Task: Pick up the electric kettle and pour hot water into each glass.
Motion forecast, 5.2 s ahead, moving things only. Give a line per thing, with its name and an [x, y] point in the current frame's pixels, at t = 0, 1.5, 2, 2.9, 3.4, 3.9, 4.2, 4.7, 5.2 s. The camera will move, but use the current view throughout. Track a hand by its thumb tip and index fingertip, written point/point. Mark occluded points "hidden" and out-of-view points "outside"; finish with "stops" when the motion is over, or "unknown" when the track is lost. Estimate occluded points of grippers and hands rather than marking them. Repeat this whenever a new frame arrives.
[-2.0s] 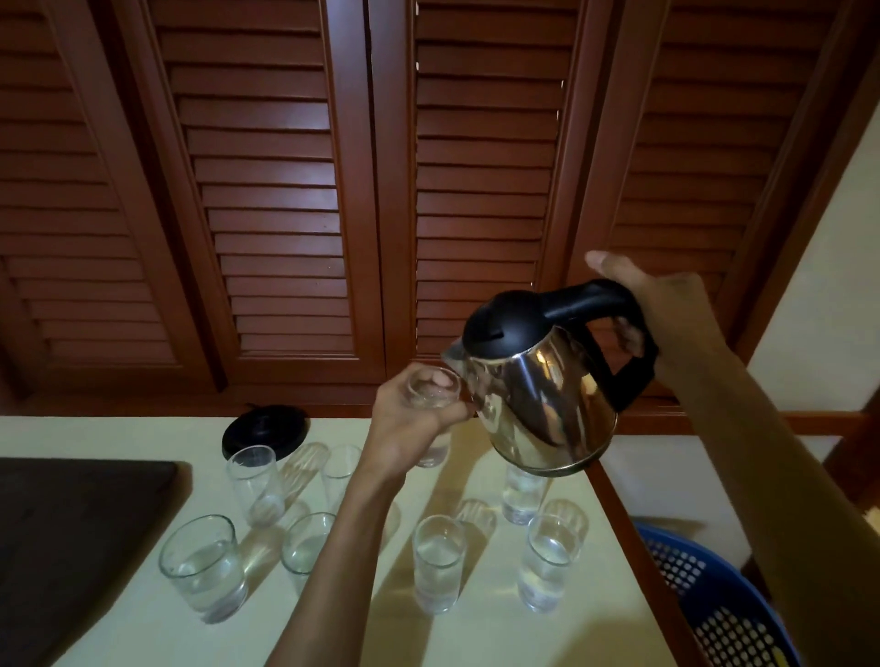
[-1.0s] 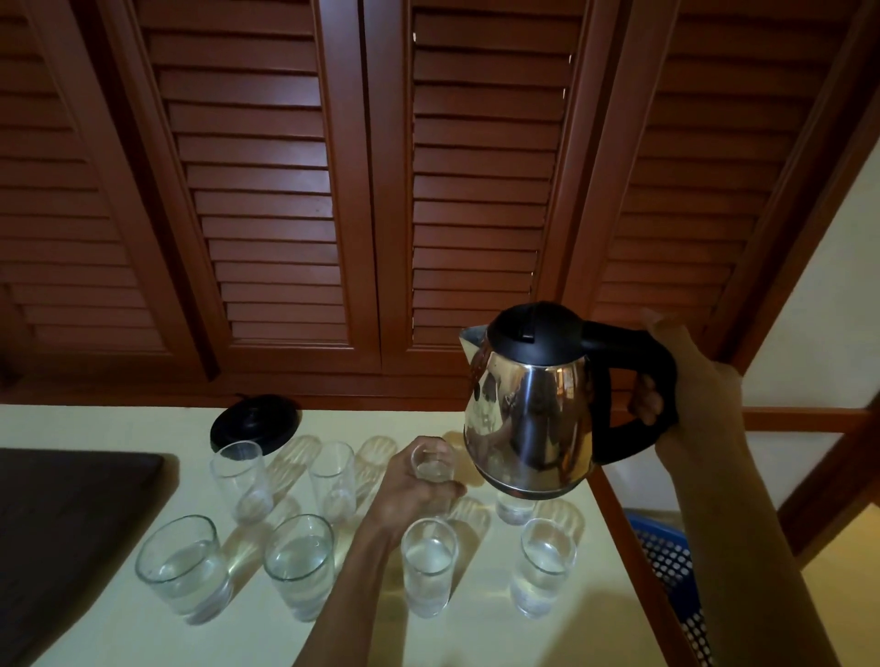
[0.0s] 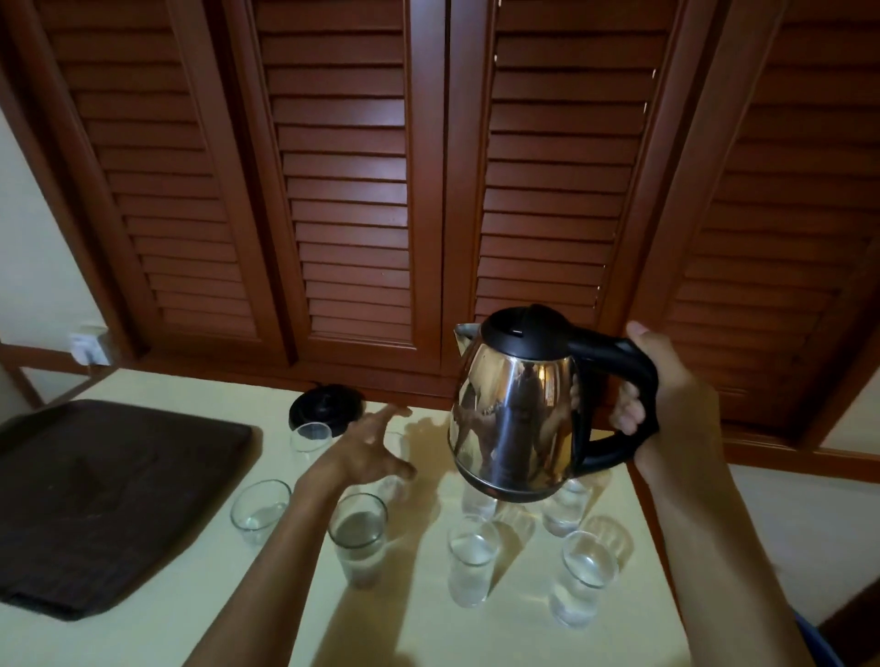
steel electric kettle with black handle: [520, 407] [426, 379] [441, 395] [463, 305] [471, 296] [473, 299] [466, 311] [453, 366] [485, 399]
slim clear drinking glass: [388, 468] [359, 412] [374, 437] [371, 436] [372, 439] [370, 443] [371, 442] [381, 428] [389, 400]
left hand: [415, 475]/[407, 413] [389, 424]/[388, 397] [403, 462]/[398, 436] [390, 465]/[390, 439] [398, 468]/[394, 442] [392, 476]/[391, 448] [393, 473]/[393, 442] [404, 454]/[401, 425] [429, 415]/[417, 389]
right hand: [633, 325]/[617, 357] [470, 253]/[488, 307] [400, 302]/[443, 334] [394, 193]/[469, 218] [397, 185]/[472, 206] [398, 181]/[463, 207] [401, 198]/[457, 226] [425, 249]/[466, 292] [575, 292]/[579, 329]

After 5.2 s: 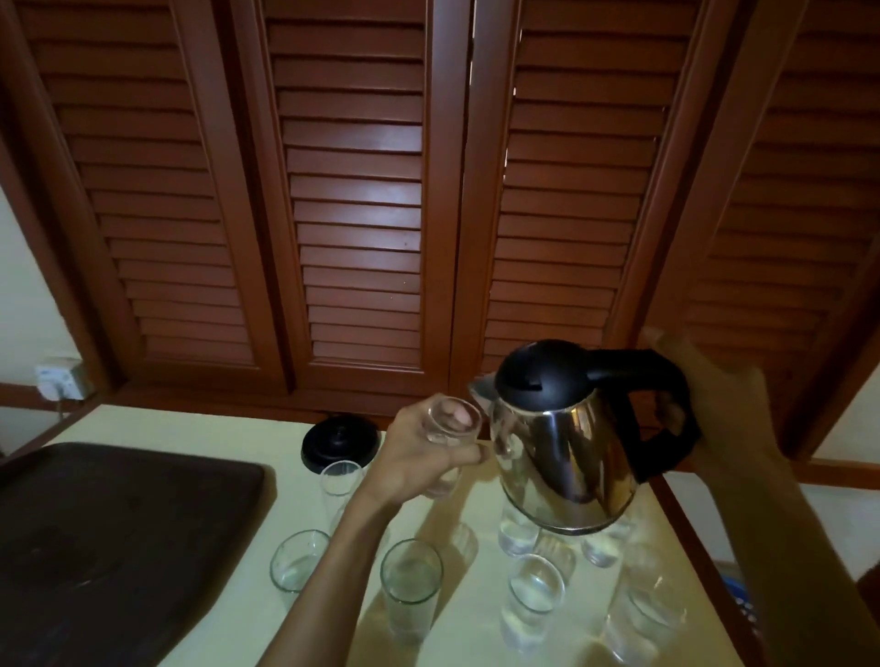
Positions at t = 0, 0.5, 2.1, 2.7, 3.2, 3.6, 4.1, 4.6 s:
steel electric kettle with black handle: [561, 440] [567, 454] [397, 438] [382, 423] [367, 403] [367, 356] [368, 327] [375, 318]
slim clear drinking glass: [448, 441] [440, 494] hidden [434, 503] stops
slim clear drinking glass: [342, 492] [342, 492] [347, 494] [326, 471] [333, 480] [335, 478] [331, 485] [335, 494]
left hand: [485, 454]/[466, 426] [451, 515]/[445, 478] [342, 510]/[348, 476] [333, 498]/[333, 460] [338, 504]/[345, 464] [340, 506]/[342, 478] [332, 511]/[342, 477] [334, 523]/[343, 490]
right hand: [653, 331]/[662, 369] [677, 385]/[675, 420] [513, 381]/[495, 414] [371, 314]/[401, 350] [322, 318]/[368, 328] [304, 277]/[360, 276] [300, 243]/[360, 249] [307, 230]/[364, 233]

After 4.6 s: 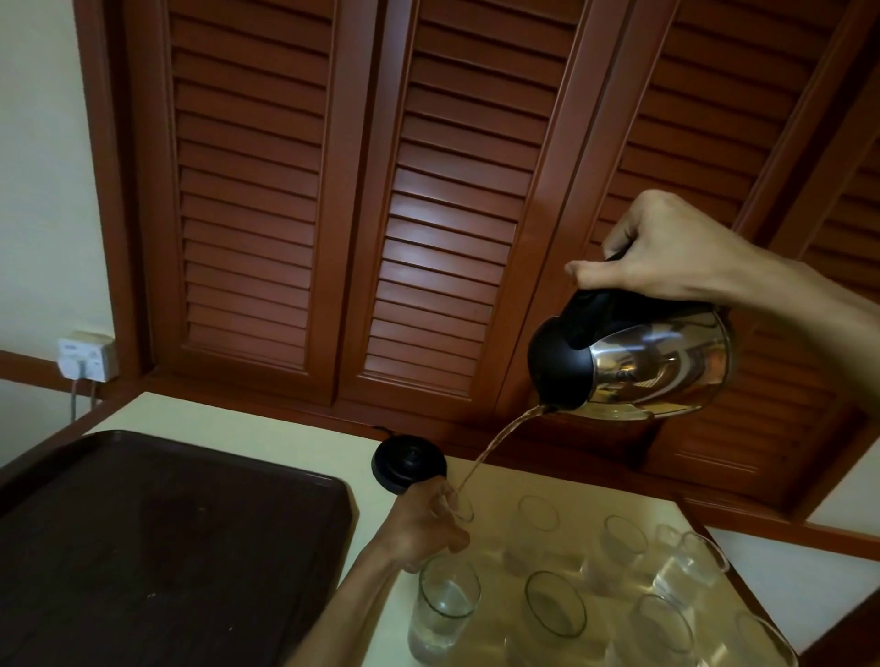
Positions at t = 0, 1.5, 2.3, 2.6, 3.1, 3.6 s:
steel electric kettle with black handle: [633, 360] [602, 455] [552, 421] [517, 404] [432, 403] [425, 428]
slim clear drinking glass: [448, 517] [489, 476] [456, 516] stops
left hand: [455, 547]/[457, 513] [507, 503]/[501, 470] [469, 550]/[468, 511] [463, 494]/[447, 436] [433, 363]/[418, 374] [436, 406]/[400, 394]
right hand: [564, 269]/[639, 284] [625, 346]/[650, 392] [639, 350]/[643, 381] [601, 351]/[600, 374] [496, 363]/[493, 380] [486, 394]/[481, 410]

